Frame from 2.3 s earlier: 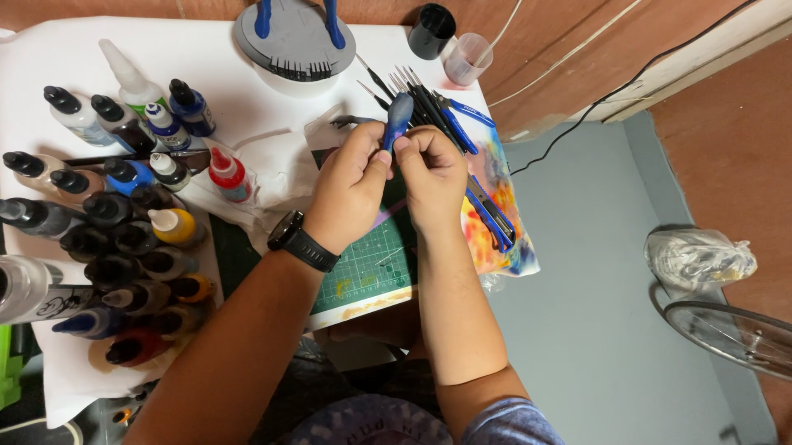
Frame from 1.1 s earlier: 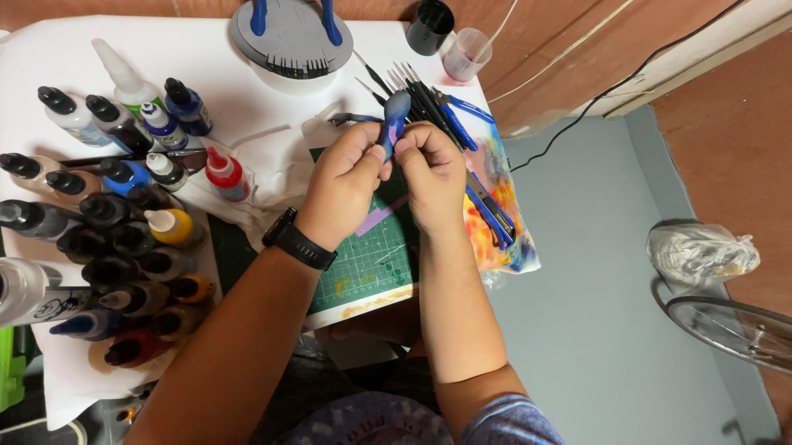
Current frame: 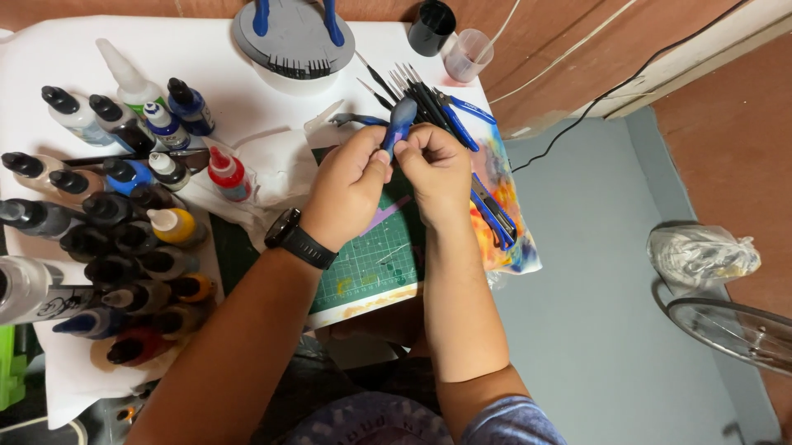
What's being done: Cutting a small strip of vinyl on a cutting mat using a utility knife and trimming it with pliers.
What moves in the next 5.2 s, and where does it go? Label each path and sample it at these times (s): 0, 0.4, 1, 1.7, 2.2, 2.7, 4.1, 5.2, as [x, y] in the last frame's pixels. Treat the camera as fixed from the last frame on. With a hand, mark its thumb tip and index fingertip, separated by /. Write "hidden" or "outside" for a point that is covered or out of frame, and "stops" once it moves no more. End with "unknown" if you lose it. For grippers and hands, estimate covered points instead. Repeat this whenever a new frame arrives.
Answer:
blue figurine arm: [396, 130] [399, 128] [395, 128] [395, 129] [384, 129] [384, 117] [400, 126] [391, 133]
left hand: [379, 150]/[397, 145] [381, 150]/[401, 149] [378, 149]/[399, 146] [379, 148]/[399, 147] [375, 139]/[396, 130] [369, 128]/[396, 122] [374, 139]/[402, 134] [369, 129]/[392, 147]
right hand: [396, 146]/[406, 159] [393, 145]/[396, 157] [395, 152]/[395, 156] [389, 146]/[400, 144] [418, 137]/[406, 132] [416, 142]/[406, 136] [394, 144]/[400, 150] [387, 145]/[394, 138]

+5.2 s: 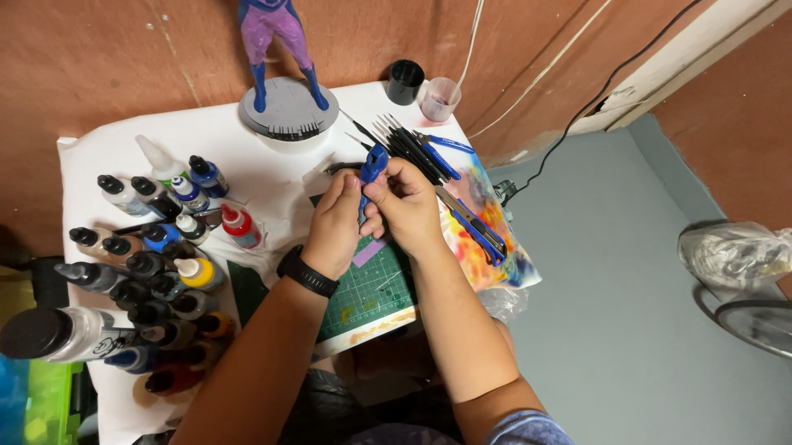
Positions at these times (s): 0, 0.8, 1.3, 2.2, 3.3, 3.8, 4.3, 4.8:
blue figurine arm: [369, 173] [336, 154] [363, 162] [365, 164] [385, 180] [401, 193] [410, 217] [384, 185]
purple tape strip: hidden [333, 167] [357, 172] [358, 174] [386, 178] [405, 194] [419, 216] [385, 180]
purple tape strip: [386, 238] [386, 238] [386, 238] [398, 234] [423, 201] [451, 171] [461, 167] [433, 192]
left hand: [349, 172]/[372, 185] [338, 172]/[337, 159] [360, 178]/[358, 168] [364, 182]/[356, 168] [385, 200]/[378, 178] [398, 212]/[390, 190] [413, 241]/[407, 211] [376, 193]/[392, 187]
right hand: [366, 183]/[372, 177] [425, 200]/[421, 196] [404, 235]/[404, 228] [413, 231]/[417, 228] [426, 202]/[424, 208] [433, 203]/[449, 184] [433, 203]/[459, 180] [437, 203]/[438, 196]

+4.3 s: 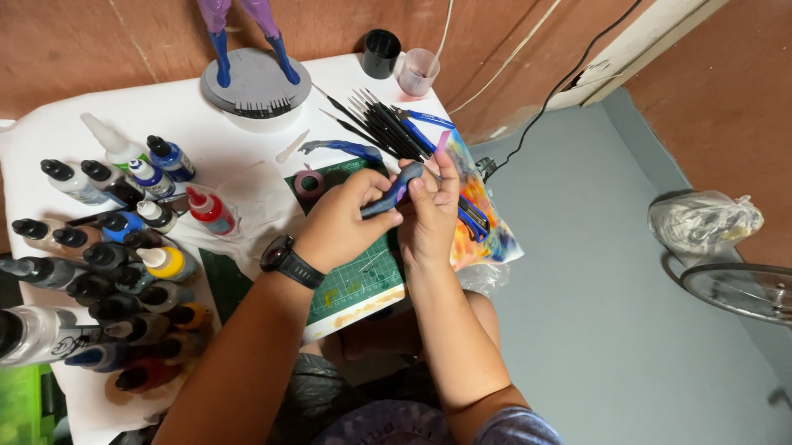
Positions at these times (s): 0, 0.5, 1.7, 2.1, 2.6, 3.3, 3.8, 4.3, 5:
blue figurine arm: [392, 194] [364, 161] [357, 160] [353, 153] [375, 169] [373, 167] [391, 175] stops
purple tape strip: [401, 193] [365, 156] [353, 167] [348, 167] [369, 181] [377, 164] [397, 172] stops
purple tape strip: [443, 141] [415, 167] [372, 176] [374, 168] [402, 176] [392, 198] stops
left hand: [396, 220]/[388, 188] [356, 170]/[372, 164] [370, 173]/[367, 179] [370, 174]/[371, 177] [393, 190]/[395, 183] [365, 185]/[383, 179] [362, 196]/[382, 175] [364, 190]/[387, 171] [365, 190]/[387, 171]
right hand: [415, 179]/[441, 155] [419, 179]/[420, 172] [380, 190]/[386, 185] [367, 195]/[378, 171] [401, 184]/[405, 183] [385, 197]/[403, 206] [385, 196]/[402, 203] [390, 193]/[403, 204] [392, 192]/[404, 202]

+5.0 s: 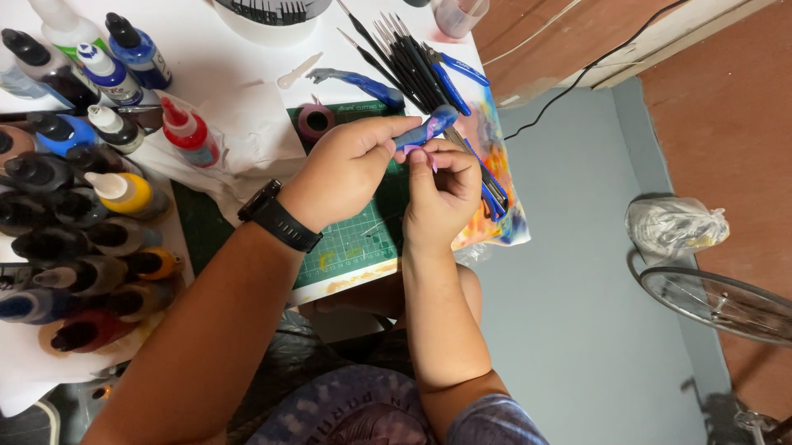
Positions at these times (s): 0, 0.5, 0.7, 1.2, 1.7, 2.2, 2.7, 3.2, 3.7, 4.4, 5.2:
blue figurine arm: [421, 132] [421, 134] [418, 134] [423, 133] [431, 135] [432, 136] [434, 139] [435, 139] [431, 140] [428, 140] [427, 131]
purple tape strip: [417, 151] [417, 151] [418, 151] [422, 153] [433, 153] [434, 152] [436, 155] [438, 154] [430, 150] [428, 146] [421, 136]
left hand: [387, 142]/[416, 123] [389, 141]/[416, 123] [401, 146]/[418, 122] [403, 142]/[419, 121] [408, 142]/[427, 123] [413, 149]/[429, 127] [414, 147]/[429, 129] [416, 149]/[431, 129] [417, 145]/[426, 129] [415, 146]/[424, 130] [393, 137]/[412, 128]
right hand: [419, 149]/[432, 164] [415, 148]/[428, 163] [416, 148]/[430, 165] [415, 149]/[428, 167] [425, 149]/[432, 162] [425, 149]/[434, 161] [434, 150]/[437, 163] [432, 149]/[437, 159] [432, 151]/[432, 162] [432, 147]/[429, 161] [405, 138]/[435, 131]

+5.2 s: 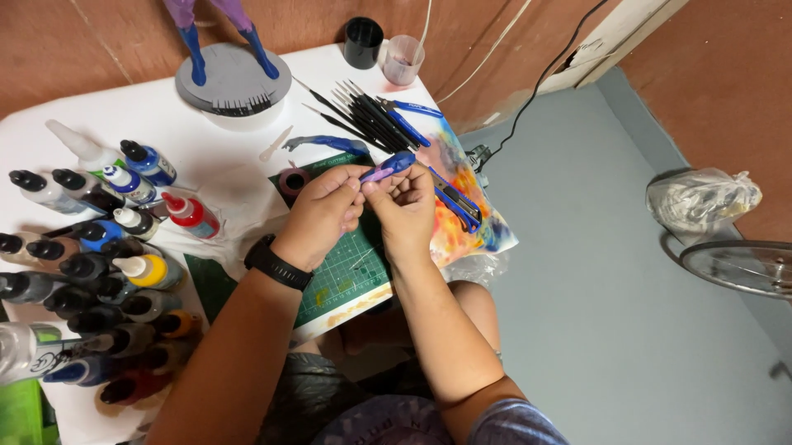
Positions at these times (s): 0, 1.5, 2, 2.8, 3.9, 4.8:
blue figurine arm: [384, 171] [338, 129] [331, 125] [331, 124] [346, 143] [351, 144]
purple tape strip: [380, 176] [341, 132] [335, 129] [334, 125] [343, 146] [351, 146]
purple tape strip: hidden [340, 224] [340, 224] hidden hidden [409, 200]
left hand: [354, 182]/[372, 171] [338, 171]/[332, 138] [338, 166]/[339, 140] [340, 166]/[338, 139] [340, 173]/[353, 150] [339, 175]/[352, 151]
right hand: [366, 180]/[392, 169] [349, 223]/[346, 221] [352, 218]/[350, 220] [347, 211]/[352, 209] [398, 201]/[403, 206] [404, 197]/[424, 173]

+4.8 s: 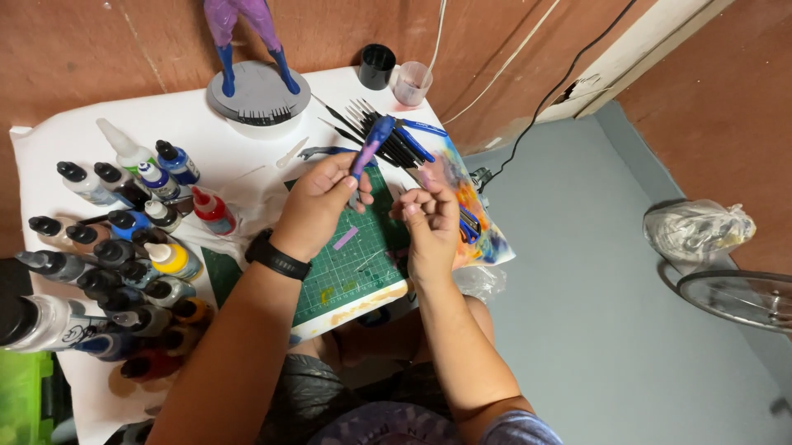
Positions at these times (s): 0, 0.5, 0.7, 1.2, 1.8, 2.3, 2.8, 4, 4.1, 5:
blue figurine arm: [366, 152] [398, 188] [401, 194] [379, 187] [380, 180] [385, 191] [387, 193] [363, 184] stops
purple tape strip: [416, 206] [465, 145] [452, 147] [448, 179] [432, 198] [416, 216] [402, 219] [397, 192] [390, 193] [385, 197]
left hand: [354, 179]/[367, 159] [375, 200]/[388, 184] [377, 203]/[389, 188] [371, 181]/[384, 170] [380, 189]/[388, 167] [368, 189]/[389, 177] [370, 205]/[392, 178] [386, 196]/[376, 183] [388, 197]/[377, 184] [384, 195]/[386, 190]
right hand: [412, 203]/[431, 183] [435, 181]/[467, 152] [426, 184]/[459, 154] [409, 209]/[451, 188] [375, 221]/[434, 196] [424, 215]/[428, 217] [412, 216]/[413, 219] [417, 215]/[400, 200] [412, 218]/[398, 204] [389, 201]/[391, 203]

